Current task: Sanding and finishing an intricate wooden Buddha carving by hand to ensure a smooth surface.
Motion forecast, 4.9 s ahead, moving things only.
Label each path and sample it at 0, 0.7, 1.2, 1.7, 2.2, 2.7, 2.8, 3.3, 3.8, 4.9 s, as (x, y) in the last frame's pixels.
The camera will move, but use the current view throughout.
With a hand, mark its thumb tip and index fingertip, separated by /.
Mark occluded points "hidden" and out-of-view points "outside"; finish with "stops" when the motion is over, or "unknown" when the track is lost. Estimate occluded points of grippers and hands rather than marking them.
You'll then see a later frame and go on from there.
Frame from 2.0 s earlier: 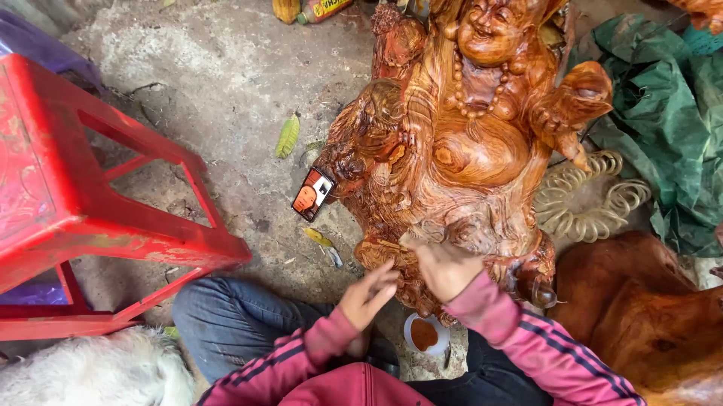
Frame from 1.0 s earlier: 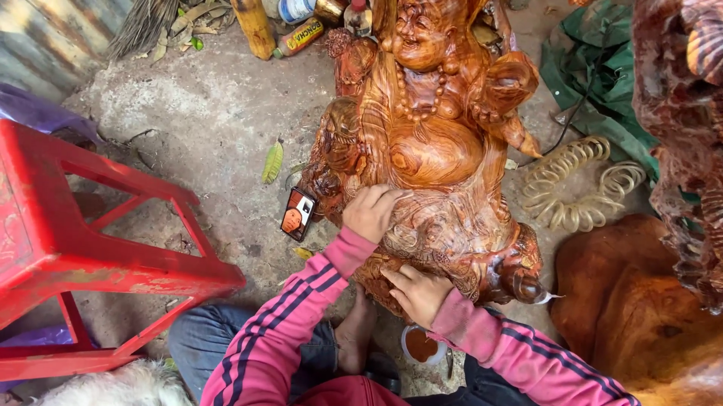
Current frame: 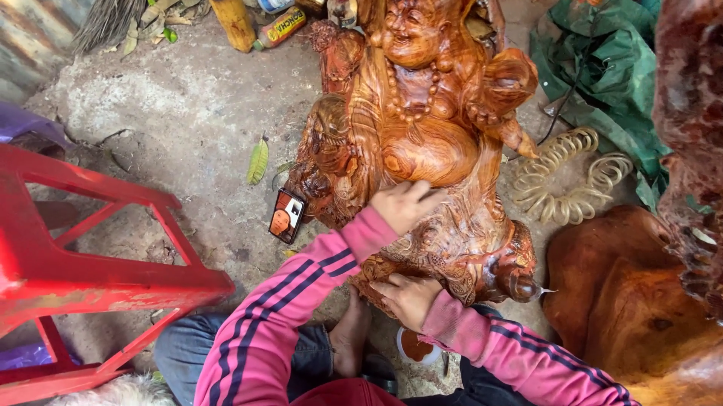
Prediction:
small folded piece of sandpaper: (445, 194) (432, 196) (425, 195) (409, 190) (400, 196) hidden hidden hidden hidden (381, 193)
left hand: (426, 192)/(442, 185) (413, 186)/(426, 187) (412, 189)/(421, 184) (405, 195)/(407, 184) (383, 190)/(399, 189) (385, 184)/(396, 178) (379, 182)/(391, 173) (376, 180)/(380, 169) (378, 183)/(383, 173) (377, 196)/(377, 190)

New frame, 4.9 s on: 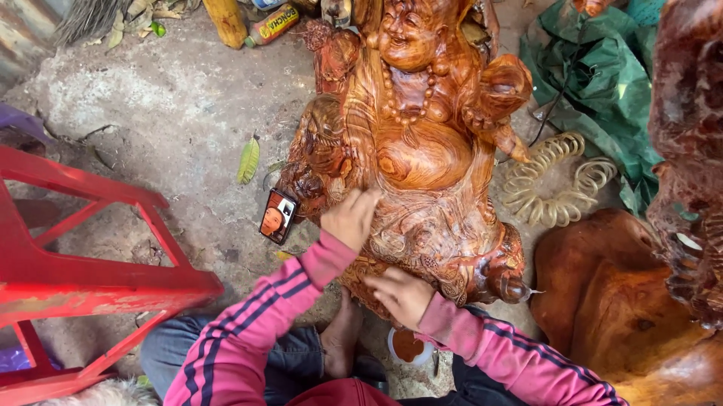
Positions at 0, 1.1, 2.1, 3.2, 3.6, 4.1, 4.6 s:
left hand: (373, 197)/(373, 191) (256, 306)/(245, 278) (262, 293)/(244, 266) (251, 285)/(236, 263) (263, 296)/(238, 263) (271, 311)/(240, 264) (250, 285)/(237, 262)
right hand: (378, 293)/(366, 278) (393, 207)/(381, 192) (386, 200)/(377, 186) (383, 198)/(375, 188) (384, 201)/(377, 189) (390, 203)/(395, 201) (394, 197)/(389, 188)

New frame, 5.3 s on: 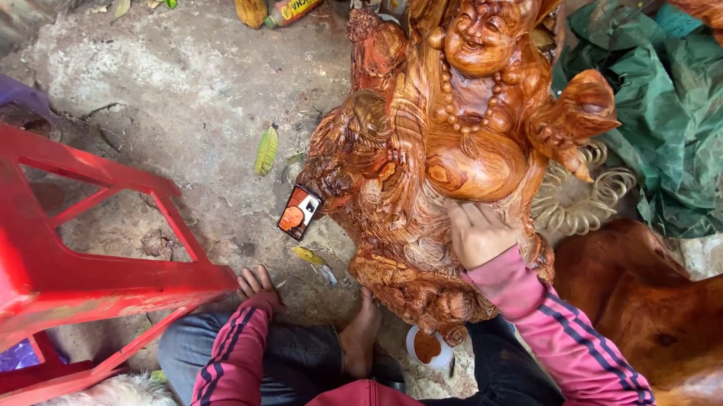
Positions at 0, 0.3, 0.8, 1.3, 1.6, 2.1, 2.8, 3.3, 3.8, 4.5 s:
small folded piece of sandpaper: (451, 204) (446, 197) (421, 187) (418, 184) (426, 195) (491, 206) (470, 207) (487, 211) (487, 203) (554, 187)
left hand: (272, 283)/(258, 260) (266, 282)/(258, 261) (264, 283)/(257, 261) (263, 280)/(258, 260) (271, 285)/(260, 260) (268, 283)/(261, 260) (275, 293)/(258, 262) (290, 314)/(259, 262) stops
right hand: (451, 209)/(448, 202) (455, 207)/(446, 198) (432, 198)/(426, 195) (427, 193)/(422, 193) (438, 200)/(433, 199) (502, 214)/(507, 209) (469, 207)/(469, 210) (493, 214)/(492, 212) (509, 210)/(487, 201) (559, 194)/(562, 189)

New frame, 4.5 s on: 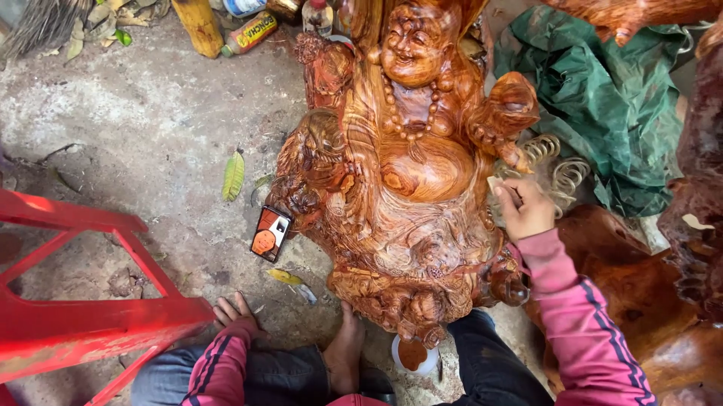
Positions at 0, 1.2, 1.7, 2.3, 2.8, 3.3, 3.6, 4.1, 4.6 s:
small folded piece of sandpaper: (495, 184) (474, 165) (467, 184) (478, 168) (471, 196) (459, 201) (469, 196) (436, 215) (451, 209)
right hand: (499, 190)/(502, 185) (471, 170)/(472, 173) (464, 185)/(469, 192) (477, 173)/(481, 176) (489, 203)/(470, 190) (468, 198)/(459, 196) (481, 195)/(472, 189) (453, 220)/(439, 209) (468, 205)/(453, 201)

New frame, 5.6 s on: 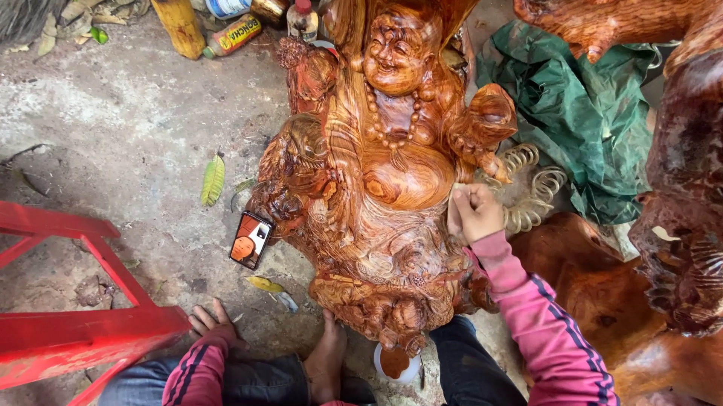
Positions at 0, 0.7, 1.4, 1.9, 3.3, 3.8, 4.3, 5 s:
small folded piece of sandpaper: (460, 188) (454, 193) (451, 192) (458, 185) (421, 219) hidden hidden (427, 217)
left hand: (250, 348)/(212, 295) (249, 348)/(211, 297) (248, 346)/(209, 293) (247, 347)/(209, 294) (246, 349)/(210, 299) (230, 334)/(202, 296) (246, 347)/(207, 296) (243, 345)/(205, 295)
right hand: (457, 194)/(459, 193) (453, 195)/(456, 196) (448, 196)/(452, 196) (454, 190)/(453, 189) (425, 218)/(424, 216) (373, 220)/(381, 221) (366, 218)/(376, 218) (420, 213)/(429, 216)

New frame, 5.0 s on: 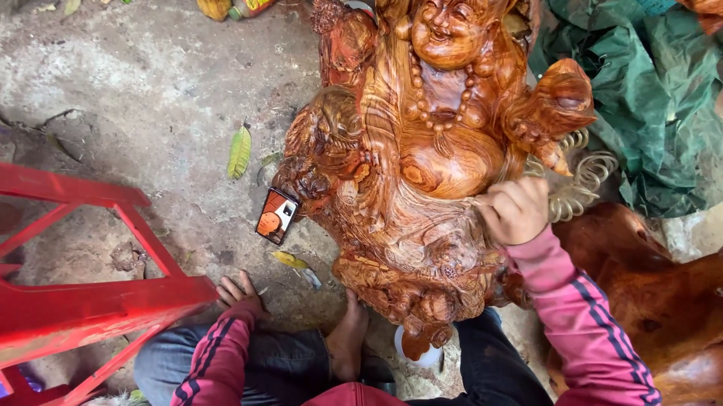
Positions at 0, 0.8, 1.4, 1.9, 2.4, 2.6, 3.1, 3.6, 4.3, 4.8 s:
small folded piece of sandpaper: (477, 202) (487, 189) (450, 199) (462, 200) (466, 202) (464, 203) (454, 200) (459, 202) (450, 207) (449, 206)
left hand: (271, 314)/(236, 264) (272, 312)/(238, 261) (274, 315)/(239, 265) (273, 316)/(239, 264) (275, 314)/(240, 264) (274, 316)/(239, 264) (254, 294)/(233, 261) (272, 317)/(235, 263) (267, 313)/(233, 261) (254, 297)/(232, 262)
right hand: (469, 198)/(478, 201) (492, 185)/(491, 184) (466, 207)/(449, 194) (473, 206)/(468, 199) (477, 214)/(468, 201) (475, 212)/(467, 201) (461, 199)/(454, 201) (464, 202)/(458, 204) (453, 206)/(453, 207) (453, 204)/(455, 206)

